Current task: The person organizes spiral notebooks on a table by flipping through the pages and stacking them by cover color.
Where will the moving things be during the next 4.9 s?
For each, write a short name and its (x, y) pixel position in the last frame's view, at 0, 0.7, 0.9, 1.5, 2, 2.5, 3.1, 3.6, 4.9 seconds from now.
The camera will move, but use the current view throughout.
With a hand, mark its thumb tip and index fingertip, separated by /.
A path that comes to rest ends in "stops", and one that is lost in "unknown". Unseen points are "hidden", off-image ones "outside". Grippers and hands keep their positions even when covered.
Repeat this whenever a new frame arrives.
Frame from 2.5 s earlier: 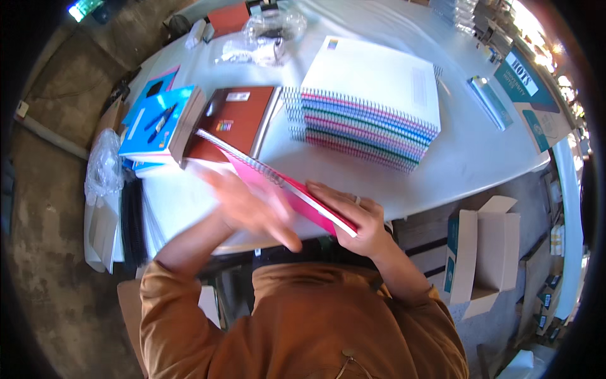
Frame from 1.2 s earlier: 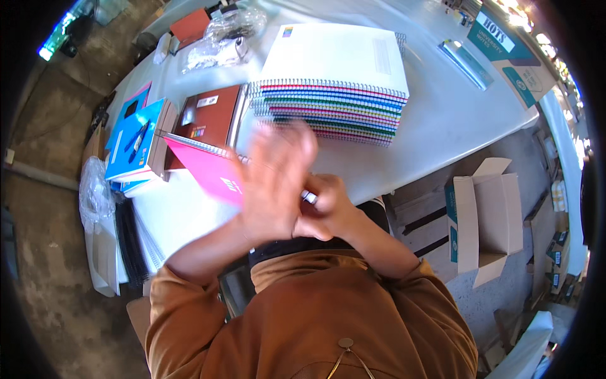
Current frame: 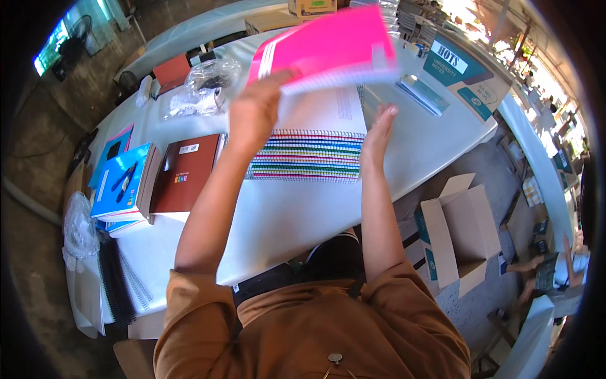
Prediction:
pink notebook: (322, 49) (296, 103) (301, 104) stops
reddish-brown notebook: (187, 173) (187, 173) (187, 173) (169, 173) (195, 244) (227, 210) (220, 216) (238, 206) (245, 203)
black spiral coil: (336, 83) (294, 131) (300, 130) stops
left hand: (282, 90)/(287, 77) (231, 110)/(228, 120) (200, 163)/(198, 153) (164, 206)/(164, 202) (118, 322)/(139, 304) (200, 240)/(190, 225) (213, 243)/(199, 228) (123, 285)/(122, 287) (158, 184)/(163, 206)
right hand: (394, 107)/(386, 99) (354, 114)/(361, 113) (383, 167)/(396, 157) (303, 202)/(299, 192) (259, 209)/(246, 194) (280, 201)/(277, 189) (276, 203)/(268, 188) (288, 190)/(283, 176) (298, 192)/(287, 180)

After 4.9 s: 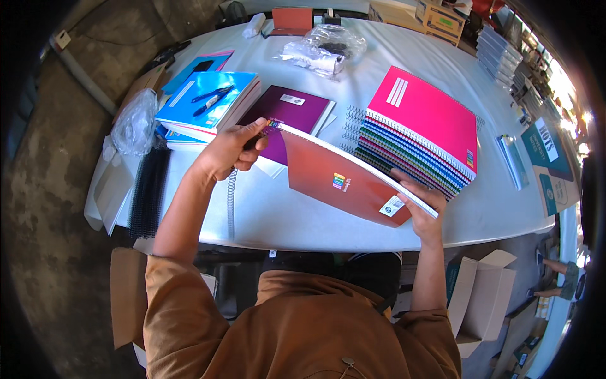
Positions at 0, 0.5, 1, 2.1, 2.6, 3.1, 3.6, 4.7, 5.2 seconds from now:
reddish-brown notebook: (348, 182) (348, 184) (347, 188) (331, 205) (315, 215) (335, 220) (335, 206) (338, 199) (335, 208)
black spiral coil: (232, 185) (233, 148) (232, 148) (227, 148) (232, 158) (241, 163) (284, 161) (293, 147) (283, 150)
left hand: (263, 117)/(256, 141) (271, 145)/(276, 129) (274, 141)/(276, 126) (289, 213)/(259, 158) (250, 183)/(189, 130) (268, 221)/(223, 161) (324, 244)/(321, 170) (371, 192)/(353, 177) (360, 252)/(353, 189)
right hand: (400, 197)/(399, 182) (399, 196)/(400, 181) (393, 205)/(387, 188) (369, 227)/(371, 208) (357, 241)/(357, 224) (361, 237)/(363, 218) (368, 230)/(371, 210) (361, 221)/(364, 196) (350, 230)/(350, 202)

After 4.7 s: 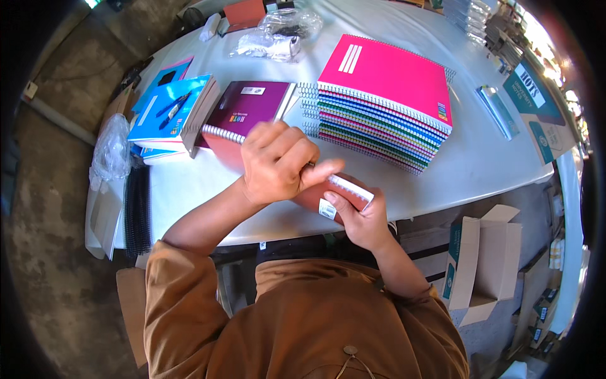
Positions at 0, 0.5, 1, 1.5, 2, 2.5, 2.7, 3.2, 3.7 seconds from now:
reddish-brown notebook: (298, 180) (295, 189) (269, 165) (297, 212) (404, 49) (386, 72) stops
purple notebook: (248, 111) (248, 111) (248, 111) (248, 111) (248, 111) (248, 111) (248, 111) (243, 118) (234, 114)
black spiral coil: (237, 138) (229, 144) (273, 145) (226, 171) (402, 94) (378, 102) stops
left hand: (330, 166)/(306, 155) (335, 230)/(305, 167) (358, 213)/(351, 164) (338, 213)/(346, 178) (341, 82)/(344, 69) (311, 69)/(308, 65) (290, 73)/(292, 61) (248, 157)/(243, 138) (269, 152)/(257, 127)
right hand: (327, 198)/(325, 171) (318, 209)/(307, 181) (324, 200)/(326, 173) (325, 205)/(319, 185) (441, 116)/(440, 101) (443, 105)/(443, 98) (449, 116)/(456, 108) (317, 171)/(322, 146) (268, 128)/(266, 127)

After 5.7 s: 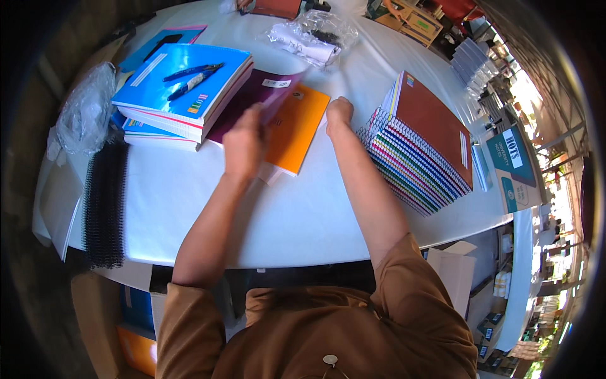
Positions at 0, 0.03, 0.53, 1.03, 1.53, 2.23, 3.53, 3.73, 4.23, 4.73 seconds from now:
purple notebook: (256, 102) (266, 98) (266, 87) (271, 92) (277, 91) (274, 150) (273, 135) stops
orange notebook: (292, 131) (292, 131) (280, 134) (281, 131) (342, 149) (581, 204) (369, 214) (363, 214) (348, 211) (356, 221)
left hand: (261, 126)/(260, 104) (254, 123)/(250, 102) (235, 120)/(229, 102) (242, 120)/(236, 104) (263, 143)/(265, 129) (268, 200)/(269, 172) (277, 225)/(273, 211) (273, 225)/(267, 210) (268, 225)/(266, 214) (136, 221)/(131, 214)
right hand: (333, 99)/(332, 97) (327, 99)/(329, 97) (287, 109)/(313, 98) (294, 84)/(290, 91) (319, 66)/(322, 58) (542, 170)/(547, 158) (394, 209)/(399, 186) (392, 219)/(397, 197) (379, 218)/(379, 202) (392, 206)/(393, 192)

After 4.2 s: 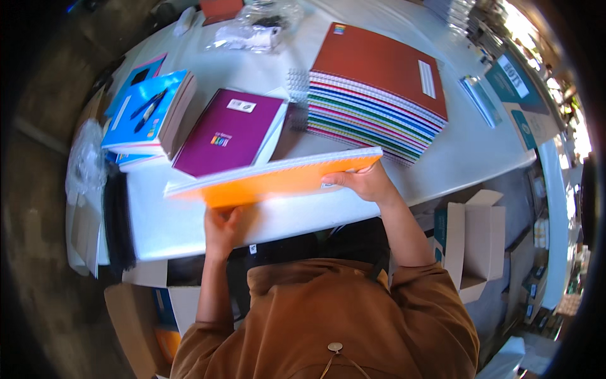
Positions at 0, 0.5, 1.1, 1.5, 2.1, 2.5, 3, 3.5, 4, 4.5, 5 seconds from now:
orange notebook: (275, 180) (284, 174) (287, 169) (293, 165) (299, 161) (303, 165) (301, 170) (301, 179) (302, 174) stops
black spiral coil: hidden hidden hidden hidden (137, 175) (192, 215) (168, 226) (151, 226) (130, 232) (134, 228) (134, 229)
left hand: (239, 209)/(236, 198) (142, 227)/(138, 222) (123, 228)/(115, 232) (113, 228)/(110, 230) (142, 184)/(142, 181) (185, 166)/(192, 163) (184, 147)/(193, 160) (194, 173)/(207, 173) (198, 171)/(203, 151) (206, 159)/(204, 142) (207, 155)/(207, 137)
right hand: (328, 182)/(326, 164) (346, 166)/(343, 151) (350, 167)/(348, 152) (355, 164)/(354, 147) (362, 163)/(362, 146) (363, 167)/(362, 150) (364, 173)/(355, 163) (368, 179)/(360, 173) (365, 179)/(363, 162) (360, 179)/(356, 166) (356, 179)/(353, 166)

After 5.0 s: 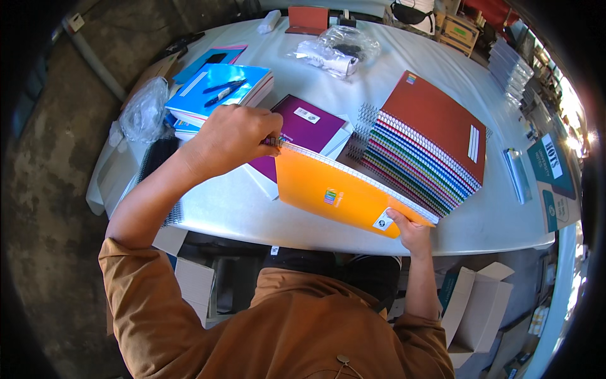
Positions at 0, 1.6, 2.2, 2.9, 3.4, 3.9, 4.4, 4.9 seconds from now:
orange notebook: (343, 192) (344, 221) (355, 228) (343, 217) (344, 216) (343, 205) (332, 192) (349, 191)
black spiral coil: (180, 189) (250, 163) (290, 170) (334, 176) (317, 185) (342, 176) (321, 152) (372, 177)
left hand: (272, 149)/(275, 134) (309, 225)/(278, 163) (339, 235)/(324, 202) (364, 143)/(346, 103) (341, 288)/(366, 251) (359, 281)/(372, 224) (374, 290)/(389, 220) (417, 266)/(433, 217)
right hand: (389, 212)/(390, 200) (375, 242)/(379, 220) (379, 239)/(384, 218) (382, 234)/(383, 211) (374, 250)/(380, 227) (382, 249)/(391, 225) (377, 248)/(389, 226) (383, 245)/(395, 226)

